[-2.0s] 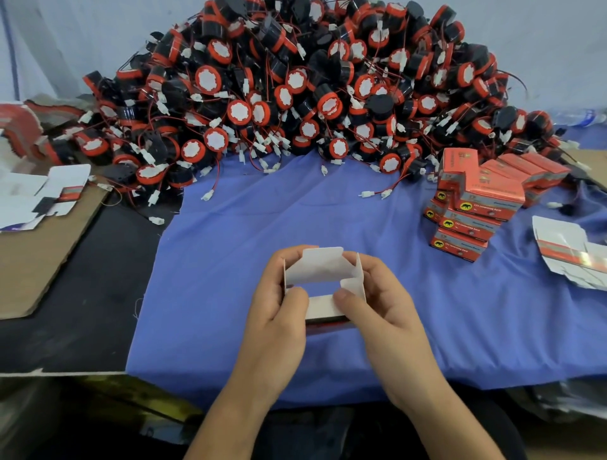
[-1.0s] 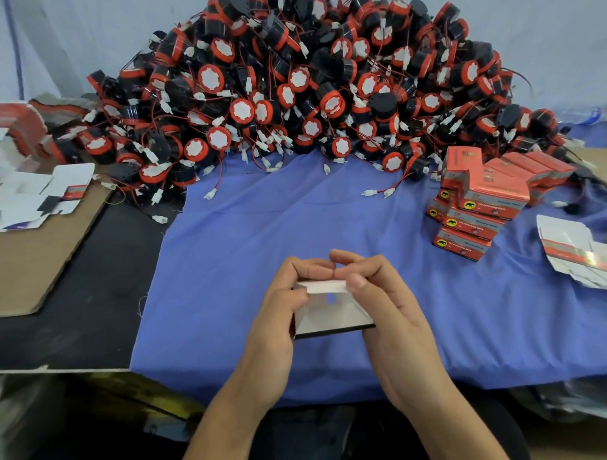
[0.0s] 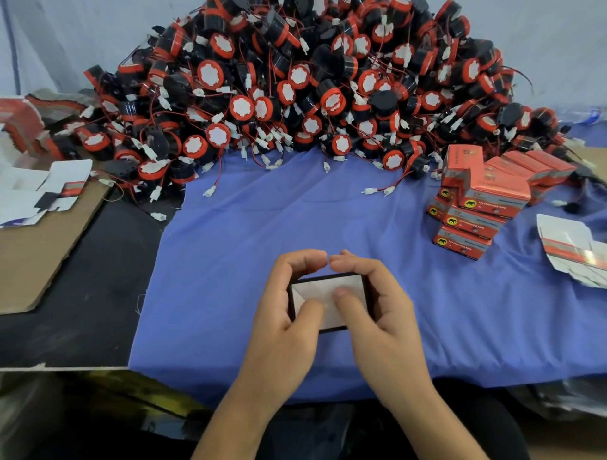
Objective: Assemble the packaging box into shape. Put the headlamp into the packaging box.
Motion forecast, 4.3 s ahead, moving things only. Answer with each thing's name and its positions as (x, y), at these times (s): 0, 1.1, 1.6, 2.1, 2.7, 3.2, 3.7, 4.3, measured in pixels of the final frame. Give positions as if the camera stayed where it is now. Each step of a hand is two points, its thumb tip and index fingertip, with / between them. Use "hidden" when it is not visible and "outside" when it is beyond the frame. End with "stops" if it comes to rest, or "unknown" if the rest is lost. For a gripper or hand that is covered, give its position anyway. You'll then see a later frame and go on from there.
red packaging box: (328, 303) (322, 304) (315, 284) (314, 290) stops
red and black headlamp: (241, 107) (241, 107) (241, 107) (241, 107) (241, 107) (244, 107) (262, 122) (309, 233)
left hand: (312, 304)/(331, 263) (329, 348)/(345, 232) (289, 274)/(277, 247) (243, 234)/(247, 222) (263, 145)/(253, 132) (249, 134)/(237, 103) (284, 141)/(263, 121) (324, 274)/(320, 222)
right hand: (343, 295)/(331, 272) (314, 323)/(321, 265) (319, 312)/(324, 266) (367, 240)/(349, 232) (269, 151)/(266, 137) (258, 139)/(248, 112) (292, 159)/(280, 137) (357, 227)/(355, 219)

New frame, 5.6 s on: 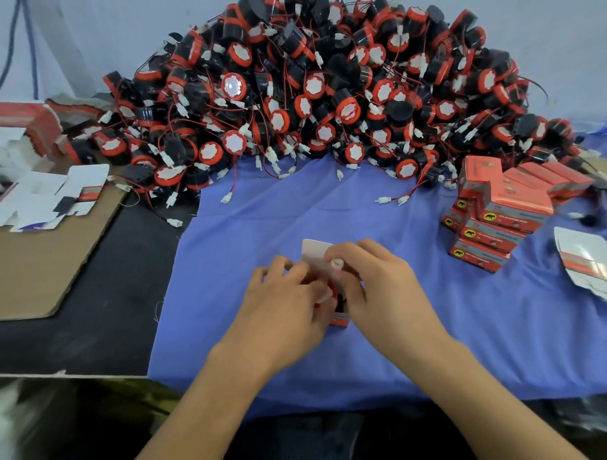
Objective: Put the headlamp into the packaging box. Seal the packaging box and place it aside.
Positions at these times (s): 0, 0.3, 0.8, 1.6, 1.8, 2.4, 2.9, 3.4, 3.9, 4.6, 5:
red packaging box: (325, 296) (324, 296) (312, 290) (321, 286) (322, 287) (321, 288) (324, 288) (330, 291) stops
red and black headlamp: (327, 292) (320, 295) (309, 290) (315, 298) (317, 300) hidden hidden (324, 292) hidden hidden hidden
left hand: (324, 296)/(325, 293) (319, 294)/(311, 261) (328, 294)/(299, 270) (316, 306)/(305, 269) (318, 312)/(311, 276) (325, 307)/(310, 276) (324, 311)/(303, 259) (338, 308)/(303, 278) (327, 297)/(317, 290) (315, 306)/(316, 285) (315, 290)/(323, 272)
right hand: (345, 271)/(328, 266) (327, 261)/(323, 248) (322, 277)/(316, 266) (299, 289)/(305, 282) (300, 306)/(304, 291) (307, 290)/(306, 297) (309, 299)/(306, 303) (377, 277)/(372, 265) (351, 287)/(346, 273) (351, 308)/(344, 273) (353, 289)/(341, 267)

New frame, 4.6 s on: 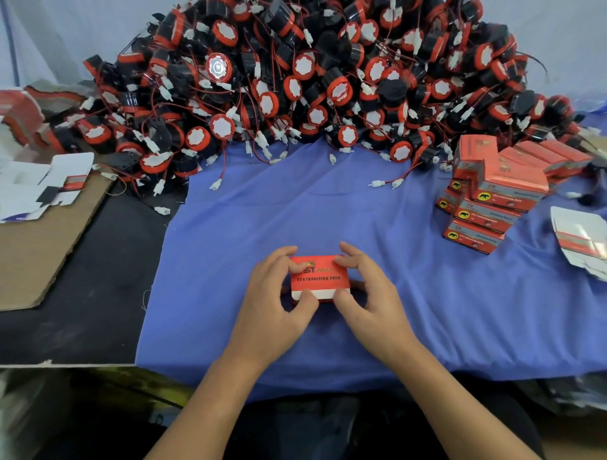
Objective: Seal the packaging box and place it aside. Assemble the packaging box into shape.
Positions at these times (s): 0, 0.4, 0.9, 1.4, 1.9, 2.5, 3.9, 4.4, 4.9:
red packaging box: (320, 280) (321, 279) (317, 274) (316, 272) (342, 254) (429, 210) stops
red packaging box: (582, 244) (582, 244) (582, 244) (582, 244) (582, 244) (582, 244) outside (572, 253) (493, 258)
left hand: (304, 291)/(305, 269) (304, 274)/(312, 255) (305, 287)/(307, 267) (282, 311)/(295, 277) (322, 262)/(323, 241) (409, 234)/(416, 214) (565, 255)/(555, 252) (548, 247)/(558, 242) (460, 288)/(405, 227)
right hand: (341, 291)/(334, 257) (343, 273)/(330, 250) (338, 285)/(329, 259) (338, 295)/(324, 271) (360, 269)/(366, 253) (419, 251)/(418, 217) (576, 271)/(571, 262) unknown

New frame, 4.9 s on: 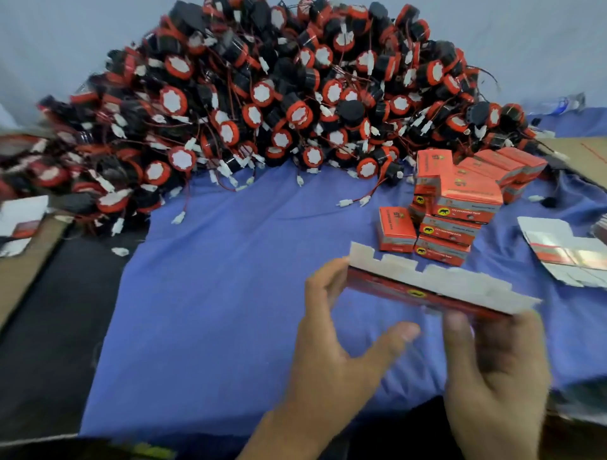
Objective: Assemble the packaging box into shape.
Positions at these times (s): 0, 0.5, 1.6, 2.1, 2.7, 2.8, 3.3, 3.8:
red packaging box: (436, 289) (277, 284) (256, 319) (253, 295) (270, 278) (277, 280) (286, 294) (265, 293)
left hand: (409, 323)/(351, 260) (306, 323)/(228, 268) (292, 341)/(219, 276) (288, 338)/(235, 265) (259, 317)/(233, 269) (262, 321)/(240, 272) (274, 318)/(249, 271) (236, 302)/(239, 266)
right hand: (441, 325)/(459, 291) (314, 299)/(324, 263) (295, 292)/(284, 291) (256, 360)/(266, 258) (339, 262)/(321, 233) (340, 262)/(313, 233) (334, 267)/(307, 257) (305, 287)/(298, 255)

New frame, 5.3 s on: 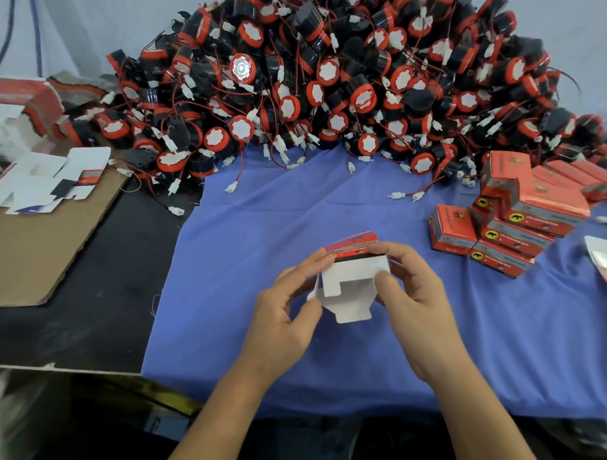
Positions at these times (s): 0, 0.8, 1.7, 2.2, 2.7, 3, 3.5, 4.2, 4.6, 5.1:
red packaging box: (349, 279) (341, 286) (347, 288) (346, 290) (347, 296) (338, 289) (338, 292) (338, 291) (334, 288) (335, 284)
left hand: (315, 298)/(331, 256) (295, 280)/(313, 254) (316, 274)/(321, 256) (326, 279)/(324, 256) (329, 283)/(326, 261) (320, 276)/(314, 258) (324, 281)/(317, 259) (324, 281)/(318, 261) (320, 276)/(313, 257) (319, 277)/(315, 254)
right hand: (380, 280)/(365, 253) (368, 274)/(358, 251) (359, 273)/(359, 261) (353, 271)/(358, 262) (333, 286)/(356, 269) (382, 262)/(351, 253) (353, 286)/(348, 260) (356, 283)/(372, 293) (353, 327)/(349, 292) (338, 300)/(365, 301)

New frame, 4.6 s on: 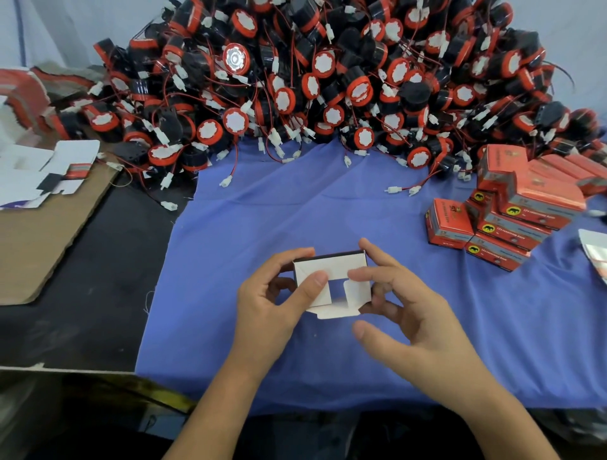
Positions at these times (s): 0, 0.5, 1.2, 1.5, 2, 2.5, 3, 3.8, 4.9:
red packaging box: (332, 283) (333, 278) (332, 281) (327, 287) (340, 285) (341, 275) (338, 281) (327, 271) (339, 256)
left hand: (318, 271)/(311, 252) (317, 271)/(313, 249) (320, 275)/(315, 254) (318, 279)/(312, 261) (306, 271)/(319, 259) (328, 290)/(318, 246) (326, 283)/(321, 252) (333, 292)/(309, 237) (321, 270)/(317, 240)
right hand: (352, 322)/(348, 286) (337, 294)/(364, 295) (344, 303)/(367, 273) (330, 308)/(347, 293) (342, 289)/(366, 247) (344, 284)/(367, 252) (345, 288)/(358, 254) (335, 288)/(357, 235) (327, 295)/(324, 265)

